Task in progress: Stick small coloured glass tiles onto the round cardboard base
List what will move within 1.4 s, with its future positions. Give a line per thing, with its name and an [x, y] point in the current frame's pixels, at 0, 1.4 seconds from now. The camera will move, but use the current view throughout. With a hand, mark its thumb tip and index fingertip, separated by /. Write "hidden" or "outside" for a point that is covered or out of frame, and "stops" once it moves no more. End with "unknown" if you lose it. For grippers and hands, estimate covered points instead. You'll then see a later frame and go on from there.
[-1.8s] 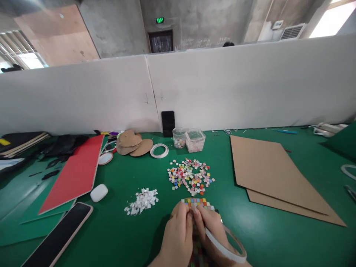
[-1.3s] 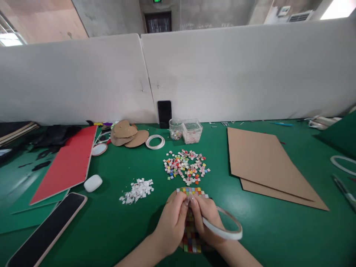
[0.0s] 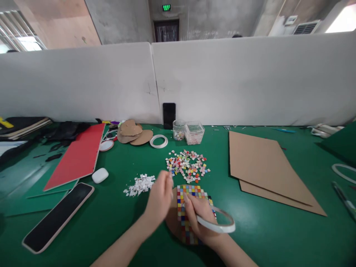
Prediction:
white double-sided tape roll: [216, 220] [219, 230]
left hand: [173, 181]/[175, 188] [142, 172]/[139, 183]

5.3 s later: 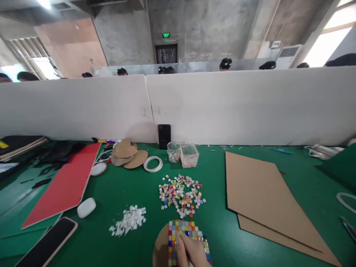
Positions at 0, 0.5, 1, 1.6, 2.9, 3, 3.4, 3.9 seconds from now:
white double-sided tape roll: hidden outside outside [196, 266] [166, 237] [168, 239] [173, 235] [174, 235]
right hand: [177, 241]/[177, 250] [177, 251]/[175, 266] [177, 238]/outside [180, 236]/outside [171, 248]/[164, 254] [174, 244]/[164, 244] [172, 241]/[164, 242] [174, 241]/[166, 234]

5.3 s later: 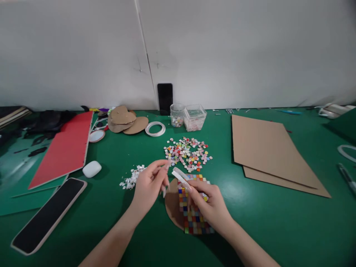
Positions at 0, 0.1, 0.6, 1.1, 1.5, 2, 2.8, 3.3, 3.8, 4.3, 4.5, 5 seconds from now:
left hand: [168, 166]/[172, 166] [165, 163]/[168, 171] [169, 168]/[175, 176] [172, 170]/[177, 171] [171, 167]/[180, 171] [173, 170]/[181, 171] [177, 174]/[179, 179] [174, 173]/[181, 169] [174, 178]/[182, 177] [176, 175]/[181, 170] [176, 174]/[179, 166] [173, 168]/[171, 160]
right hand: [187, 187]/[180, 191] [185, 189]/[180, 196] [185, 188]/[180, 195] [187, 185]/[181, 193] [189, 185]/[183, 194] [188, 185]/[184, 195] [187, 186]/[182, 195] [187, 188]/[182, 194] [184, 187]/[181, 196] [184, 188]/[179, 193] [183, 191]/[179, 199] [181, 189]/[178, 196]

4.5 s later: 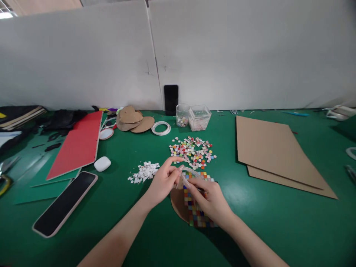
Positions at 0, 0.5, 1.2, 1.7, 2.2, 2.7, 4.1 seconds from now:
white double-sided tape roll: [192, 179] [192, 177] [191, 175] [190, 175] [200, 194] [240, 152] [205, 189]
left hand: [182, 169]/[185, 162] [179, 164]/[176, 157] [175, 162]/[172, 152] [178, 165]/[179, 151] [191, 194]/[200, 180] [168, 169]/[174, 159] [201, 197]/[195, 176]
right hand: [188, 185]/[185, 192] [186, 184]/[183, 191] [186, 182]/[181, 188] [193, 182]/[187, 188] [211, 201]/[201, 208] [264, 146]/[259, 155] [192, 191]/[196, 202]

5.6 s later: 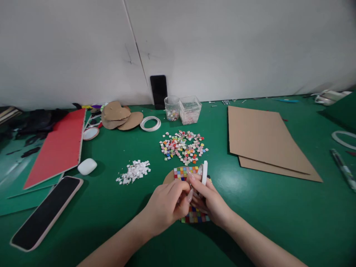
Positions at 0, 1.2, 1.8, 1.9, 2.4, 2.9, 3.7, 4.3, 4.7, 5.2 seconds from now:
white double-sided tape roll: [204, 179] [201, 180] [205, 177] [207, 177] [212, 181] [212, 181] [207, 180] [210, 180] stops
left hand: [187, 194]/[187, 199] [181, 197]/[179, 204] [183, 191]/[182, 198] [183, 192]/[181, 199] [189, 191]/[186, 196] [189, 193]/[184, 198] [181, 179]/[180, 193] [188, 189]/[187, 197] stops
right hand: [189, 175]/[194, 190] [182, 179]/[185, 198] [187, 177]/[189, 194] [187, 177]/[189, 195] [189, 181]/[190, 195] [189, 180]/[190, 195] [185, 180]/[185, 196] [187, 178]/[189, 193] stops

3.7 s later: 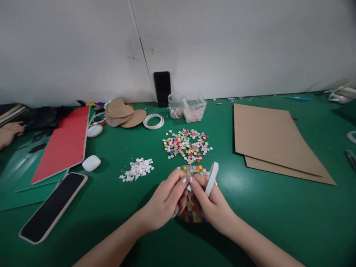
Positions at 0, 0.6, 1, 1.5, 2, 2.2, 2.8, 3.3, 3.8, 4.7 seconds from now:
left hand: [185, 179]/[184, 192] [192, 188]/[191, 197] stops

